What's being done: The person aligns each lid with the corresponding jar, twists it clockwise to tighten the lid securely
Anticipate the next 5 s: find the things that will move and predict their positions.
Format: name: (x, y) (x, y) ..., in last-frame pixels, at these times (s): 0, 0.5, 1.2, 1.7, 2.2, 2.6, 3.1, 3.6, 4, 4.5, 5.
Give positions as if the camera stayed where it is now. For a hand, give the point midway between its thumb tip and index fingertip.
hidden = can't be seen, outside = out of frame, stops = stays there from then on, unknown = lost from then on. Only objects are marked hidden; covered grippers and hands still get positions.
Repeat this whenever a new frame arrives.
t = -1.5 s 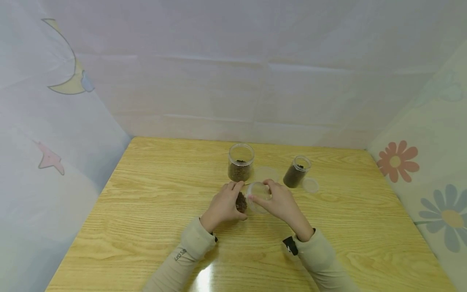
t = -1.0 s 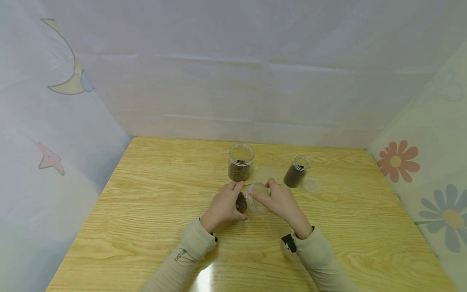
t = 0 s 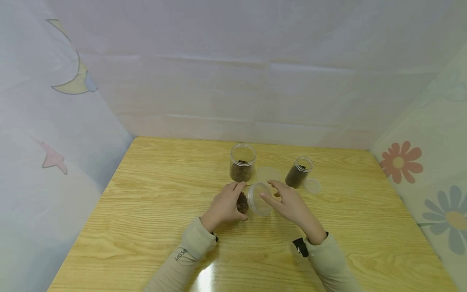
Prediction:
right hand: (269, 189) (264, 203) (262, 205) (262, 203) (261, 201) (261, 198) (261, 197) (262, 201) stops

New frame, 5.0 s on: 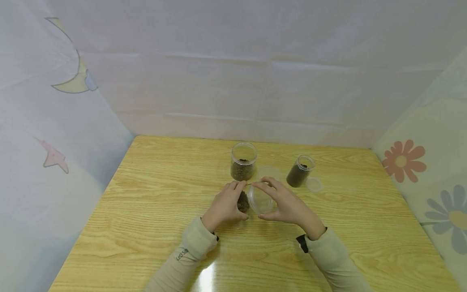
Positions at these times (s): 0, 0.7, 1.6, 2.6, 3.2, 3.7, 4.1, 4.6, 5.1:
right hand: (261, 202) (260, 200) (261, 198) (262, 197) (261, 198) (263, 194) (275, 191) (281, 195) (281, 198)

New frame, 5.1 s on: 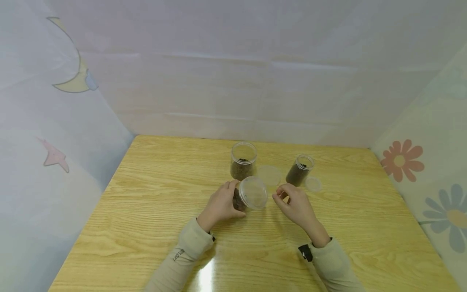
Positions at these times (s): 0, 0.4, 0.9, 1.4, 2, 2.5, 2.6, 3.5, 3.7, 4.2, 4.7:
large clear jar of dark beans: (243, 197) (242, 197) (241, 194) (235, 188) (226, 181) (215, 174) (211, 171) (201, 164) (199, 162) stops
large clear plastic lid: (254, 192) (251, 192) (247, 187) (239, 181) (228, 174) (215, 166) (212, 164) (201, 157) (198, 154) stops
left hand: (247, 199) (247, 200) (245, 196) (240, 191) (231, 184) (219, 176) (216, 174) (205, 166) (203, 164) stops

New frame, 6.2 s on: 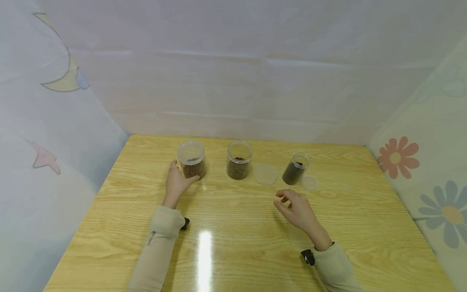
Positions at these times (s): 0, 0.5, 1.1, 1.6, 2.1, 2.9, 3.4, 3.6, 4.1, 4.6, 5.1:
left hand: (190, 169) (194, 177) (202, 187) (206, 189) (205, 187) (207, 187) (209, 187) (214, 182) (226, 170) (231, 164) (236, 163)
right hand: (280, 200) (280, 201) (280, 201) (277, 196) (270, 188) (264, 178) (262, 175) (262, 174) (263, 174) stops

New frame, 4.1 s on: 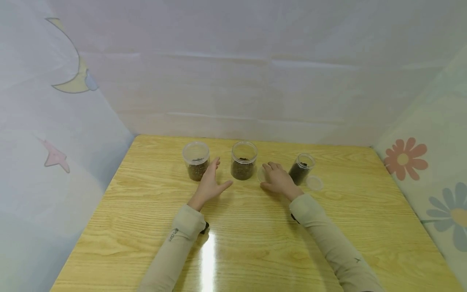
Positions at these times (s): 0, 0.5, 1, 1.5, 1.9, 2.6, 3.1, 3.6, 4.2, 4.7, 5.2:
large clear jar of dark beans: (243, 161) (243, 161) (243, 161) (243, 161) (243, 160) (243, 160) (243, 160) (244, 161) (245, 167) (245, 172) (245, 177)
large clear plastic lid: (269, 174) (269, 174) (269, 174) (269, 174) (268, 174) (267, 173) (267, 173) (267, 175) (269, 179) (270, 183) (271, 187)
left hand: (230, 170) (235, 165) (240, 163) (246, 162) (245, 161) unknown
right hand: (267, 174) (268, 172) (269, 172) (269, 172) (267, 172) (265, 173) (265, 173) (265, 173) (267, 177) (269, 181) (269, 186)

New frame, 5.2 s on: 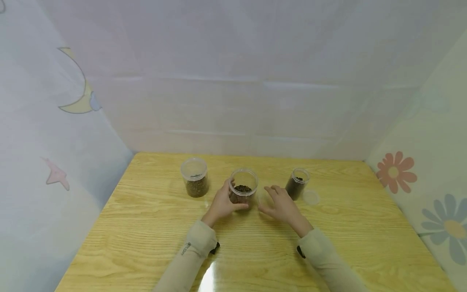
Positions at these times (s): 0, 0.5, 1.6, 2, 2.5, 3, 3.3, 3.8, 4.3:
large clear jar of dark beans: (242, 190) (242, 195) (243, 205) (243, 207) (243, 211) (244, 215) stops
large clear plastic lid: (269, 200) (269, 203) (271, 212) (272, 215) (273, 217) (275, 217) (278, 218) (280, 218) (282, 217)
left hand: (246, 192) (245, 197) (246, 207) (247, 210) (248, 213) (248, 218) stops
right hand: (267, 198) (268, 202) (270, 211) (271, 215) (272, 217) (274, 219) (277, 219) unknown

